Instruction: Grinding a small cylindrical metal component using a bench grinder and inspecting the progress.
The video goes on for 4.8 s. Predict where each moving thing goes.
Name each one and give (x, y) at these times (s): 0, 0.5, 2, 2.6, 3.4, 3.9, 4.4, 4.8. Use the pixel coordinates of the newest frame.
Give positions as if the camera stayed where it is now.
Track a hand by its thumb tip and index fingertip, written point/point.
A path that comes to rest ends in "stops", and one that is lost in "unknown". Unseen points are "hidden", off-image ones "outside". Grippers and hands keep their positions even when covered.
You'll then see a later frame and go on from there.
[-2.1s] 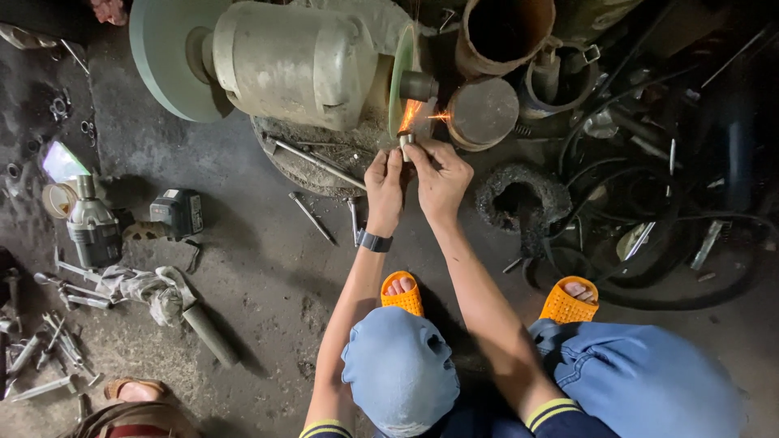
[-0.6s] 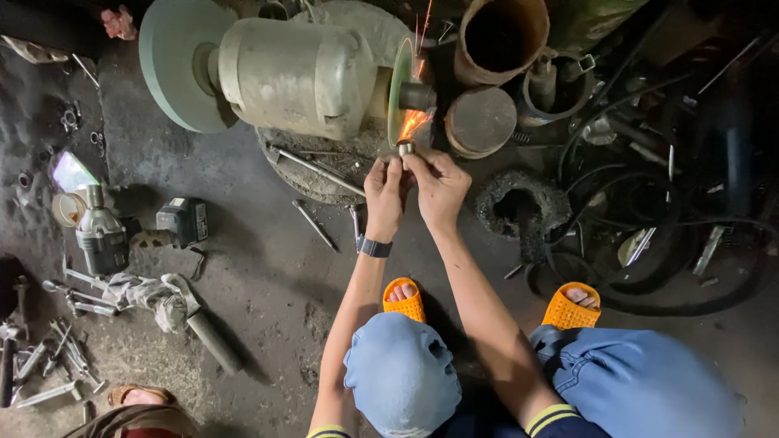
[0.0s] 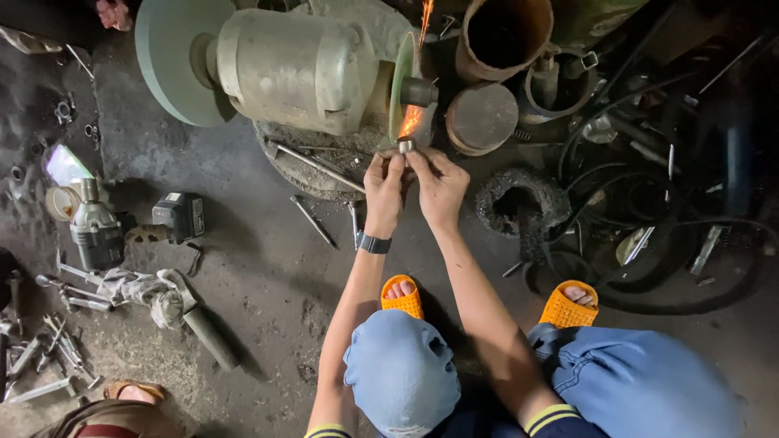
small shiny metal cylinder: (405, 147) (408, 149) (405, 171) (409, 156) (406, 143) (406, 141) (405, 141) (416, 157)
left hand: (401, 152)/(404, 153) (414, 157)/(405, 154) (406, 178)/(387, 165) (395, 160)/(398, 154) (396, 149)/(398, 145) (395, 147)/(397, 141) (396, 146)/(397, 142) (395, 173)/(396, 160)
right hand: (409, 149)/(408, 152) (416, 150)/(408, 151) (414, 179)/(413, 153) (399, 162)/(412, 151) (400, 146)/(407, 138) (399, 146)/(407, 137) (399, 147)/(406, 138) (406, 166)/(419, 152)

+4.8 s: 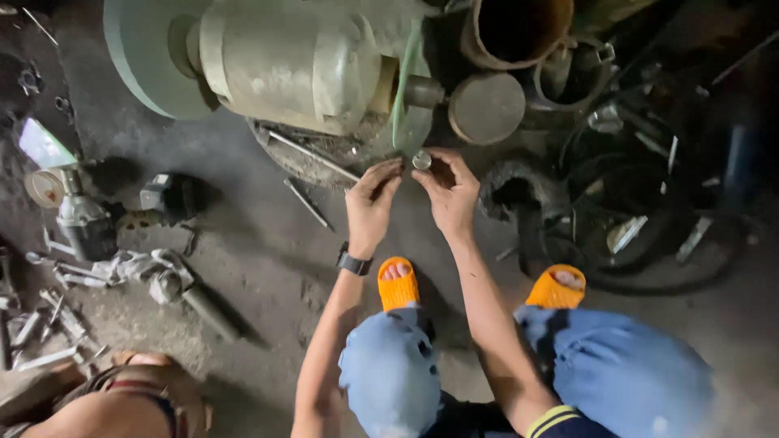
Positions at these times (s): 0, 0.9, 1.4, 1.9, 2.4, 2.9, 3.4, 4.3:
small shiny metal cylinder: (421, 161) hidden outside outside outside hidden hidden hidden

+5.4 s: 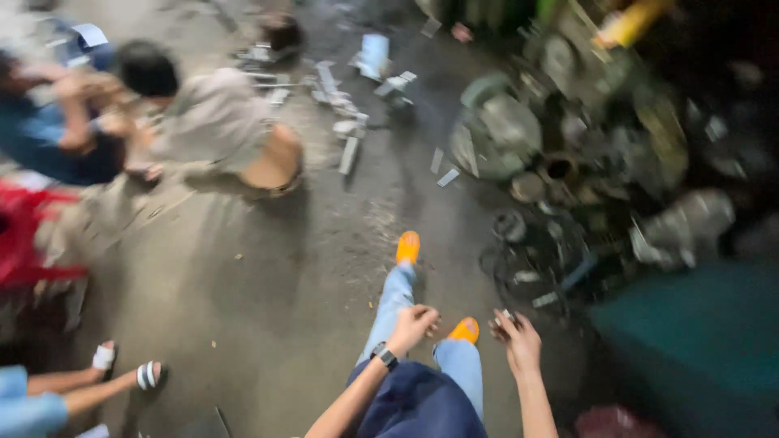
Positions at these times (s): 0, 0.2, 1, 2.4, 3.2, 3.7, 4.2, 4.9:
small shiny metal cylinder: (508, 318) (503, 282) (518, 207) (504, 176) (505, 168) stops
left hand: (435, 315)/(438, 322) (440, 276)/(440, 280) (472, 187)/(470, 192) (504, 179)/(501, 175) (504, 171)/(502, 168) stops
right hand: (499, 316)/(505, 317) (492, 279)/(496, 279) (521, 207)/(520, 204) (509, 178)/(506, 178) (506, 172)/(499, 174) (508, 171)/(507, 170) stops

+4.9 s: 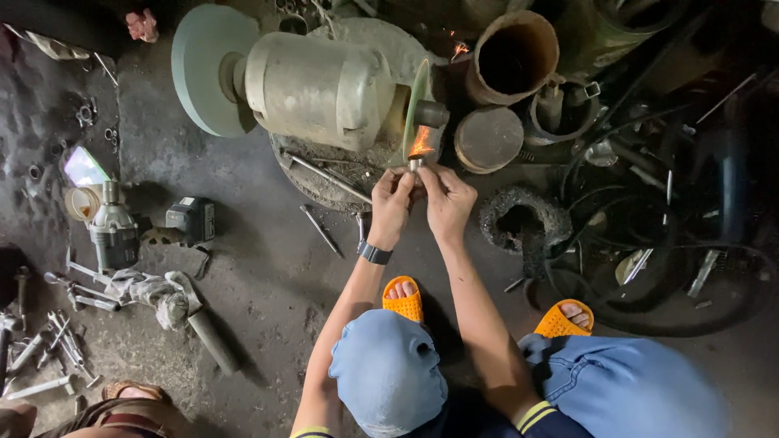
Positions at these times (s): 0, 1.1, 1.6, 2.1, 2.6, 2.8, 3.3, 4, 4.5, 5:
small shiny metal cylinder: (415, 165) (420, 168) (418, 166) (416, 166) (430, 178) (423, 178) (418, 171) stops
left hand: (411, 175)/(412, 173) (428, 175)/(416, 171) (415, 174)/(417, 177) (416, 172)/(414, 172) (436, 187)/(431, 176) (429, 186)/(421, 175) (423, 178)/(407, 174) (417, 174)/(420, 175) (416, 174)/(417, 173) (423, 174)/(413, 173)
right hand: (421, 165)/(418, 169) (430, 168)/(421, 174) (422, 166)/(422, 169) (422, 165)/(418, 170) (437, 177)/(439, 171) (436, 178)/(431, 187) (429, 174)/(418, 186) (425, 167)/(424, 170) (423, 167)/(419, 169) (431, 171)/(421, 175)

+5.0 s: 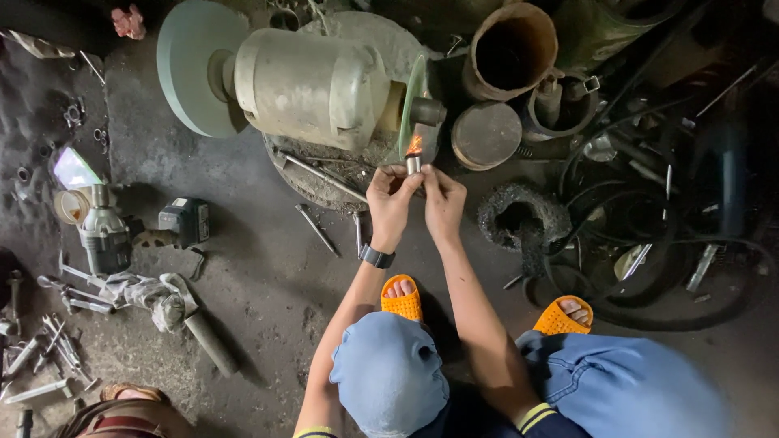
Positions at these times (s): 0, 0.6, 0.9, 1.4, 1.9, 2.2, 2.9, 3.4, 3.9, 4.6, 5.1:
left hand: (419, 172)/(409, 171) (423, 174)/(417, 174) (415, 174)/(410, 171) (422, 172)/(416, 171) (406, 170)/(415, 173) (415, 182)/(419, 175) (404, 170)/(407, 164) (405, 166)/(408, 163) (405, 165)/(407, 160) (406, 162)/(408, 158) (347, 164)/(331, 151)
right hand: (427, 169)/(417, 173) (427, 166)/(424, 164) (423, 166)/(415, 174) (427, 166)/(425, 160) (415, 165)/(421, 164) (422, 182)/(428, 169) (409, 168)/(415, 160) (409, 160)/(416, 157) (409, 161)/(416, 157) (406, 157)/(415, 153) (417, 159)/(427, 145)

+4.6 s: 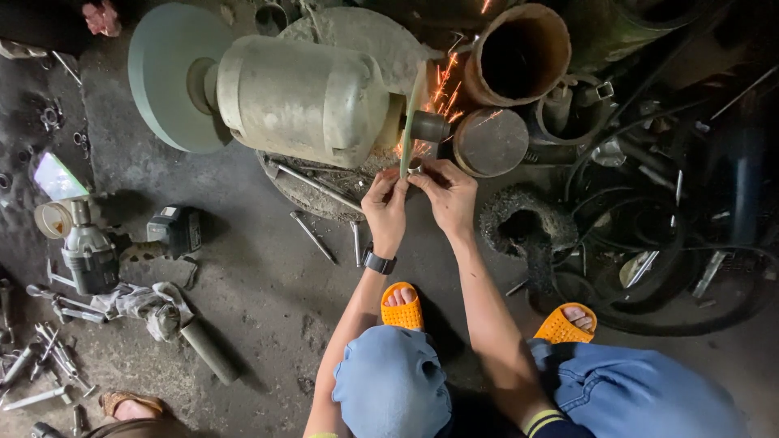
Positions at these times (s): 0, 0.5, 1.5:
left hand: (405, 175)/(407, 170) (342, 175)/(325, 162) outside
right hand: (406, 172)/(414, 167) (416, 172)/(427, 158) unknown

